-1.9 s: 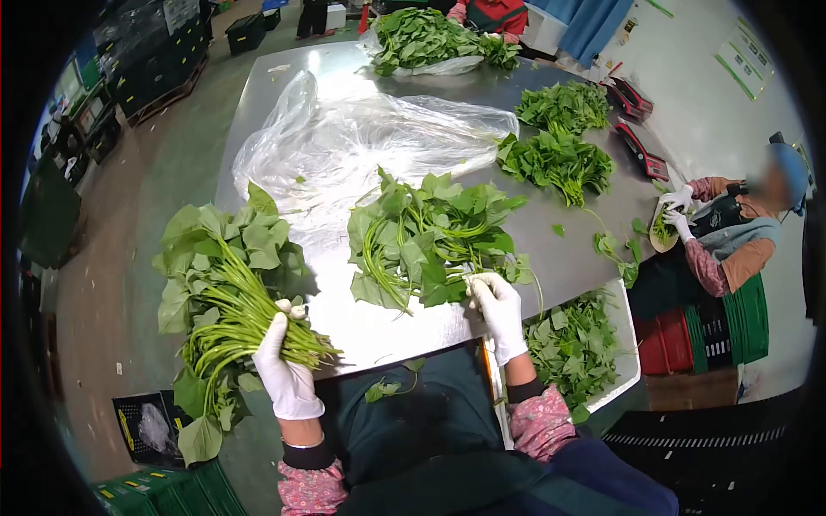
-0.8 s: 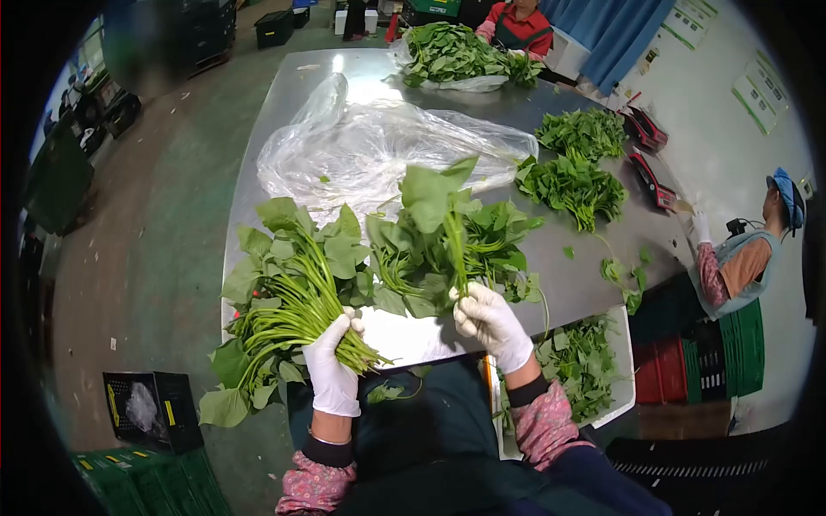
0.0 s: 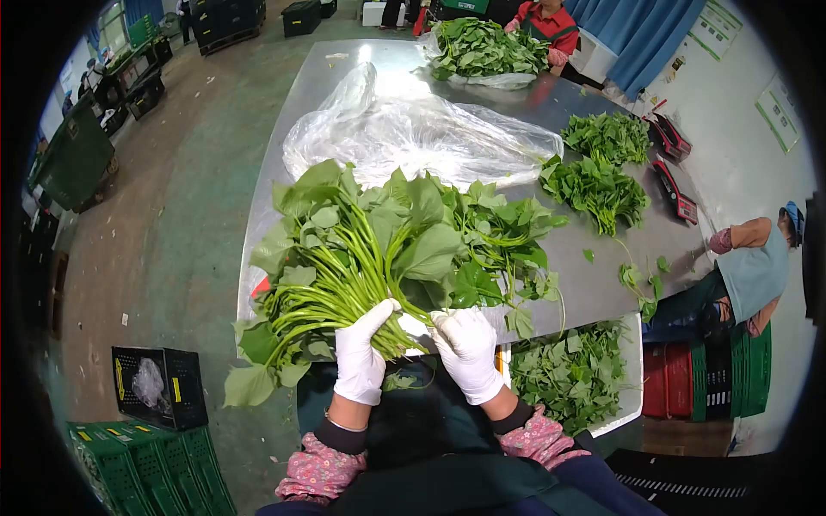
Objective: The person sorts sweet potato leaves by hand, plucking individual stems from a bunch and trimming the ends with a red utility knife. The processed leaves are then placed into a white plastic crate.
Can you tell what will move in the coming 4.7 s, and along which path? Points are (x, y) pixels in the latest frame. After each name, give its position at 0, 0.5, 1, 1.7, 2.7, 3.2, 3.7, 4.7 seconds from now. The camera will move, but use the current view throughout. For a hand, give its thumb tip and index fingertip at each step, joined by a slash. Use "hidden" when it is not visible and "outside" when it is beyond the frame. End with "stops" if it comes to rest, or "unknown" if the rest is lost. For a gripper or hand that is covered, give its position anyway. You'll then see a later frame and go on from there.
large bunch of sweet potato leaves: (342, 277) (317, 287) (325, 279) (382, 272) (338, 282) (356, 281) (366, 284) (222, 376)
left hand: (386, 306)/(378, 289) (372, 297)/(353, 280) (360, 295)/(362, 285) (404, 305)/(403, 292) (397, 301)/(399, 295) (412, 309)/(408, 293) (398, 314)/(414, 308) (260, 395)/(255, 378)
right hand: (436, 330)/(436, 320) (444, 325)/(440, 316) (501, 306)/(516, 287) (446, 319)/(441, 328) (459, 303)/(451, 302) (421, 318)/(413, 306) (402, 354)/(401, 313) (271, 416)/(284, 394)

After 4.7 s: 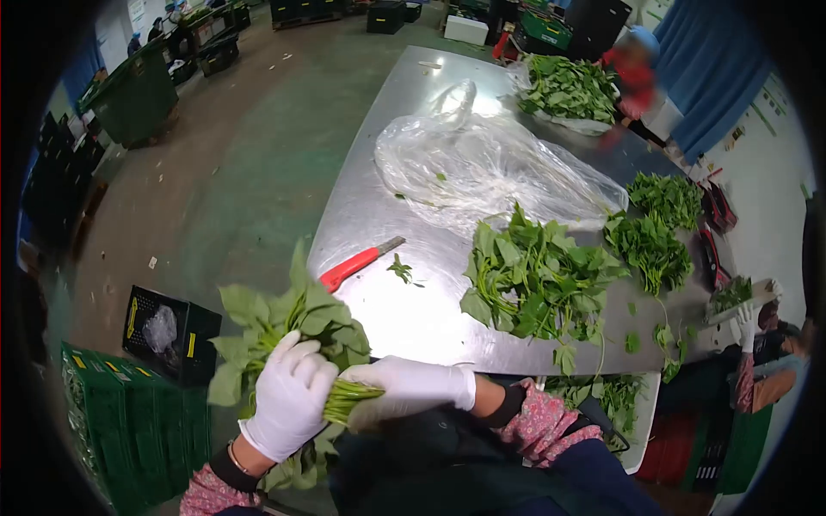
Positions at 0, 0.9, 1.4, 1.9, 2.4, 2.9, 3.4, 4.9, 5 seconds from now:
large bunch of sweet potato leaves: (294, 361) (384, 383) (521, 407) (558, 440) (571, 442) (557, 442) (564, 444) (596, 422) (580, 415)
red utility knife: (355, 264) (500, 316) (602, 405) (596, 420) (603, 432) (590, 434) (582, 436) (603, 434) (604, 420)
left hand: (330, 386)/(333, 369) (380, 354)/(382, 327) (558, 387)/(556, 373) (590, 422)/(594, 405) (597, 432)/(599, 422) (581, 430)/(585, 421) (592, 435)/(592, 434) (590, 396)/(616, 374) (587, 388)/(598, 363)
right hand: (349, 411)/(357, 390) (499, 320)/(531, 275) (590, 408)/(605, 393) (592, 426)/(604, 419) (599, 427)/(604, 428) (585, 430)/(590, 432) (581, 436)/(580, 437) (601, 429)/(608, 426) (597, 415)/(604, 408)

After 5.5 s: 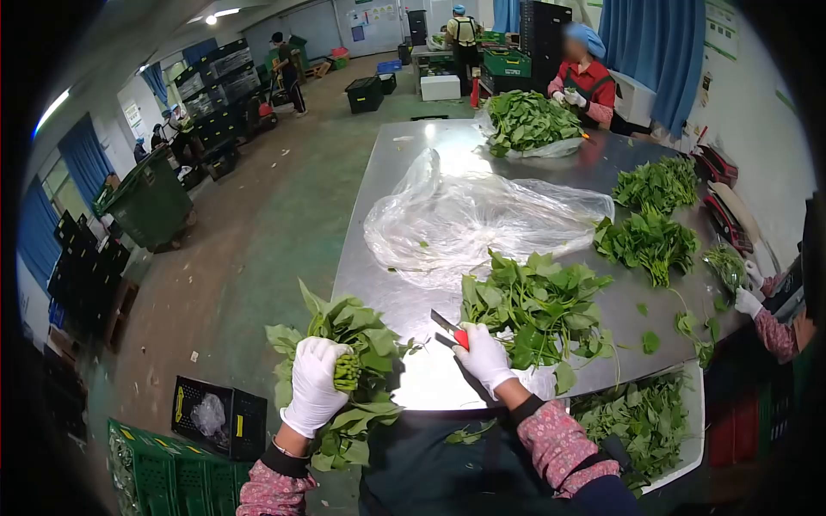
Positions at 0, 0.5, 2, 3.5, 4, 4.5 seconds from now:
large bunch of sweet potato leaves: (338, 368) (439, 339) (633, 239) (625, 238) hidden hidden
red utility knife: (456, 334) hidden (470, 325) (461, 335) (398, 319) (414, 330)
small bunch of sweet potato stems: hidden hidden hidden hidden (616, 283) (557, 324)
left hand: (345, 373)/(346, 354) (453, 409)/(467, 410) (511, 396)/(519, 370) (468, 347)/(461, 332) (437, 346)/(438, 336) (538, 361)/(536, 353)
right hand: (457, 350)/(464, 330) (463, 365)/(436, 388) (628, 264)/(642, 254) (566, 340)/(564, 321) (630, 288)/(628, 273) (565, 334)/(549, 312)

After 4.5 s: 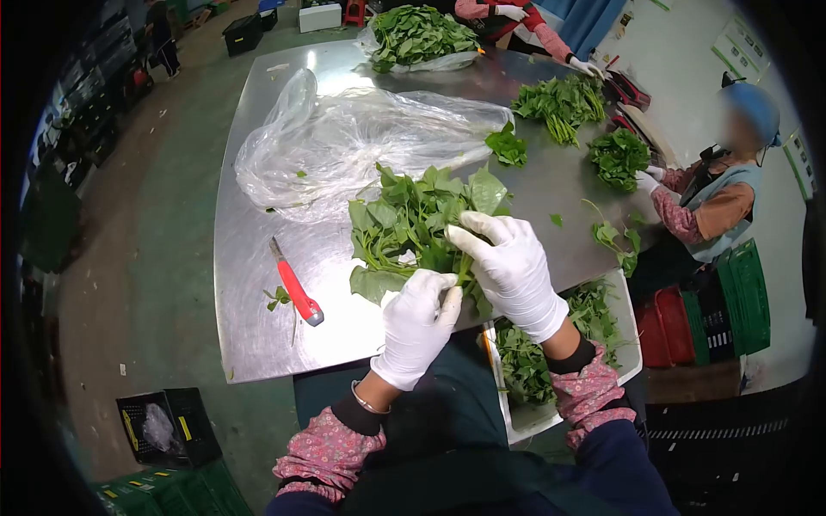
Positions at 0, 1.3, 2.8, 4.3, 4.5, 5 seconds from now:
small bunch of sweet potato stems: (471, 245) (410, 269) (307, 274) (313, 290) (334, 288) (373, 272)
left hand: (454, 291)/(450, 282) (413, 298)/(411, 284) (327, 278)/(330, 268) (388, 287)/(399, 288) (411, 300)/(418, 299) (425, 312)/(433, 310)
right hand: (483, 256)/(460, 231) (473, 278)/(464, 285) (429, 337)/(431, 332) (429, 313)/(422, 318) (433, 310)/(424, 316) (479, 277)/(480, 276)

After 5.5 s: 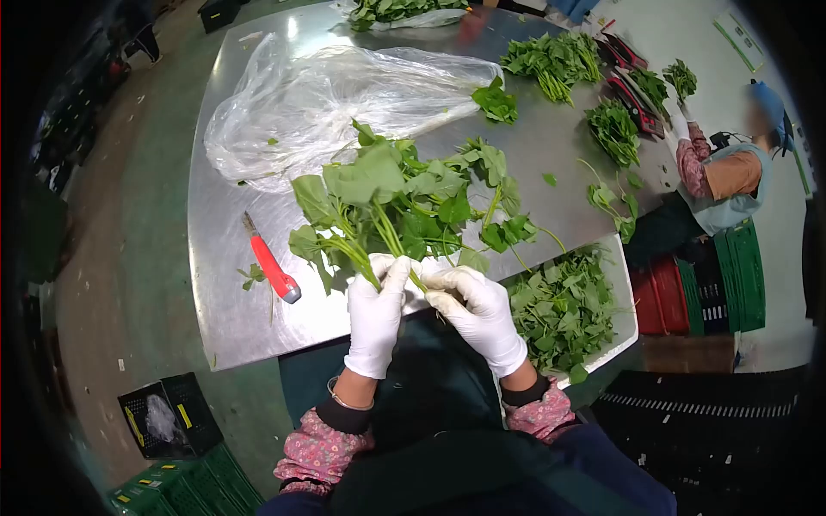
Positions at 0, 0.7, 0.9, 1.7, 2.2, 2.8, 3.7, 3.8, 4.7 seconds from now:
small bunch of sweet potato stems: (336, 239) (315, 255) (319, 251) (322, 251) (353, 239) (269, 271) (324, 248) (325, 246) (317, 255)
thin leafy sweet potato sprig: (498, 196) (498, 196) (498, 196) (498, 196) (498, 196) (498, 196) (573, 206) (570, 201) hidden
left hand: (405, 263)/(412, 276) (380, 259)/(401, 259) (375, 258)/(397, 262) (370, 263)/(389, 274) (414, 287)/(404, 283) (283, 251)/(295, 251) (341, 259)/(362, 258) (343, 260)/(365, 261) (330, 274)/(355, 273)
right hand: (436, 295)/(436, 280) (437, 299)/(426, 292) (427, 306)/(417, 301) (409, 314)/(411, 312) (406, 272)/(412, 258) (454, 286)/(456, 284) (551, 258)/(548, 255) (548, 259)/(545, 255) (473, 217)/(474, 211)

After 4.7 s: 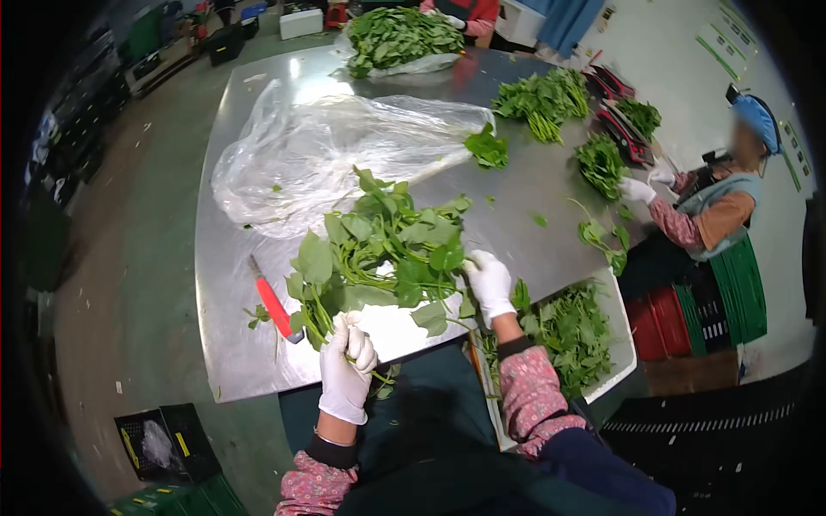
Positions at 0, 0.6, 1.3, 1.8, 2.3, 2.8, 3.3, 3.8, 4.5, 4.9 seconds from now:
small bunch of sweet potato stems: (320, 299) (335, 298) (346, 279) (322, 256) (316, 264) (356, 264) (289, 268) (344, 272) (254, 298) (235, 312)
curved sweet potato sprig: hidden hidden hidden (426, 287) (500, 221) (523, 263) (523, 263) (523, 263) (523, 263) (536, 259)
left hand: (332, 317)/(355, 317) (360, 316)/(376, 315) (388, 304)/(391, 290) (361, 286)/(366, 285) (352, 297)/(344, 281) (384, 305)/(380, 296) (321, 284)/(331, 284) (388, 299)/(388, 291) (284, 294)/(287, 286) (261, 311)/(270, 295)
right hand: (465, 263)/(466, 257) (514, 272)/(510, 263) (464, 299)/(457, 295) (419, 342)/(413, 334) (467, 257)/(504, 213) (390, 303)/(383, 289) (462, 304)/(448, 316) (475, 325)/(438, 296) (523, 305)/(535, 287) (486, 254)/(496, 248)

